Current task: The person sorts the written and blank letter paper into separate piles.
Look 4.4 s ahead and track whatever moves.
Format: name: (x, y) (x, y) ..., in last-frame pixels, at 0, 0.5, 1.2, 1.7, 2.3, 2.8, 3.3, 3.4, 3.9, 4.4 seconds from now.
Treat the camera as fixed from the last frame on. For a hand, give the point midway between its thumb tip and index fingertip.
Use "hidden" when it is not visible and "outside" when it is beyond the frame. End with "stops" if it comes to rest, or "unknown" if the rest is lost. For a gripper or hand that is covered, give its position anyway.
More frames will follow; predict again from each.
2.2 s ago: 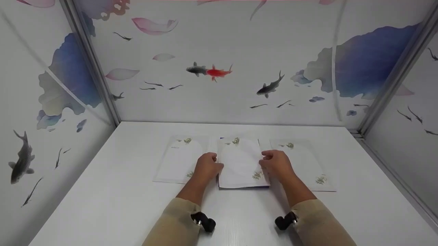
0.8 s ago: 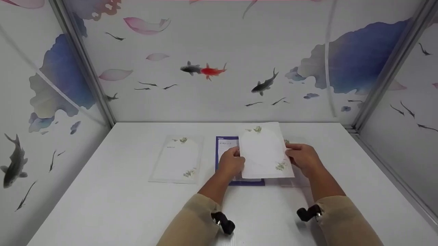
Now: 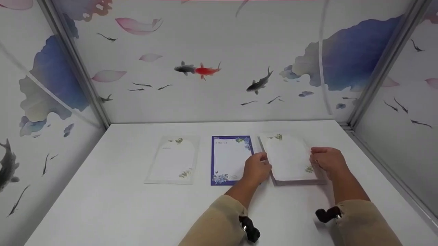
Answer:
left hand: (271, 159) (274, 161) (250, 149) (222, 145) (229, 160) (228, 167) (229, 167) (228, 167) (226, 164) (224, 162)
right hand: (313, 153) (315, 154) (278, 142) (255, 142) (246, 157) (246, 168) (247, 169) (247, 168) (250, 164) (251, 161)

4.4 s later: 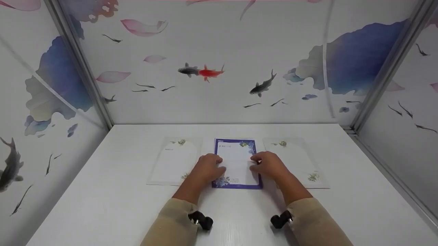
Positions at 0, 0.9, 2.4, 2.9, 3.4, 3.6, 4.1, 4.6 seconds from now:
written blue-bordered letter paper: (237, 163) (236, 159) (174, 162) stops
left hand: (226, 164) (218, 156) (158, 156) (155, 157) (177, 149) (192, 148) (224, 147) (230, 161)
right hand: (254, 164) (260, 156) (201, 161) (201, 161) (218, 151) (232, 149) (257, 148) (251, 160)

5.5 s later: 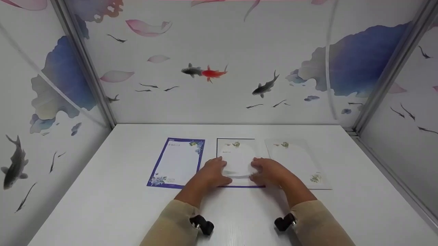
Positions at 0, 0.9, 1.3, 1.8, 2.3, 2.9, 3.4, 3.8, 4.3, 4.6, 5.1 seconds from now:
written cream floral letter paper: (240, 160) (240, 160) (239, 158) (238, 157) (224, 153) (186, 159) (178, 163) stops
left hand: (232, 171) (227, 164) (220, 158) (219, 157) (204, 155) (169, 156) (161, 160) (158, 158) (186, 149) (208, 145) (226, 147)
right hand: (253, 170) (258, 164) (262, 160) (262, 157) (248, 155) (213, 159) (206, 162) (207, 161) (229, 153) (249, 149) (262, 149)

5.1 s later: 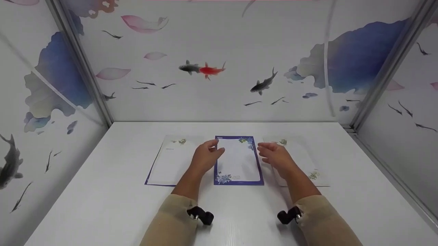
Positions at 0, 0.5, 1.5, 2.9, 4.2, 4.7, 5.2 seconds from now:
blank blue-bordered letter paper: (237, 160) (237, 160) (238, 159) (239, 161) (281, 149) (296, 162) (297, 163)
left hand: (225, 145) (234, 162) (232, 166) (222, 157) (260, 158) (279, 168) (276, 165)
right hand: (261, 147) (250, 163) (251, 167) (261, 158) (305, 151) (320, 157) (324, 159)

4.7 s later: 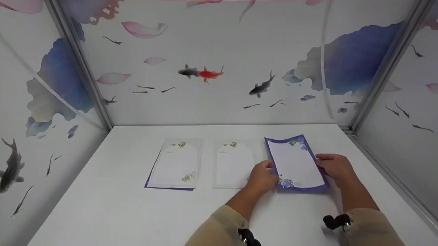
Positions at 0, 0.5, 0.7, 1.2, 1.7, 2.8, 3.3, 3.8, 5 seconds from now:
written cream floral letter paper: (234, 163) (234, 163) (234, 163) (234, 163) (234, 163) (236, 162) (237, 161) (233, 160) (228, 151)
left hand: (278, 169) (275, 167) (271, 163) (243, 151) (220, 152) (230, 171) (229, 172) (226, 166) (210, 151)
right hand: (318, 159) (323, 161) (314, 155) (279, 148) (255, 150) (249, 173) (254, 172) (255, 169) (253, 155)

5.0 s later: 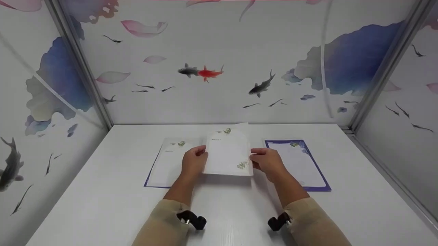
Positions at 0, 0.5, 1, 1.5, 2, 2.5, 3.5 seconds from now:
written cream floral letter paper: (228, 150) (201, 155) (179, 159) (176, 164) stops
left hand: (210, 150) (184, 152) (163, 158) (157, 159) (157, 157) (176, 147) (223, 141)
right hand: (253, 154) (228, 156) (208, 159) (204, 161) (210, 158) (225, 150) (267, 143)

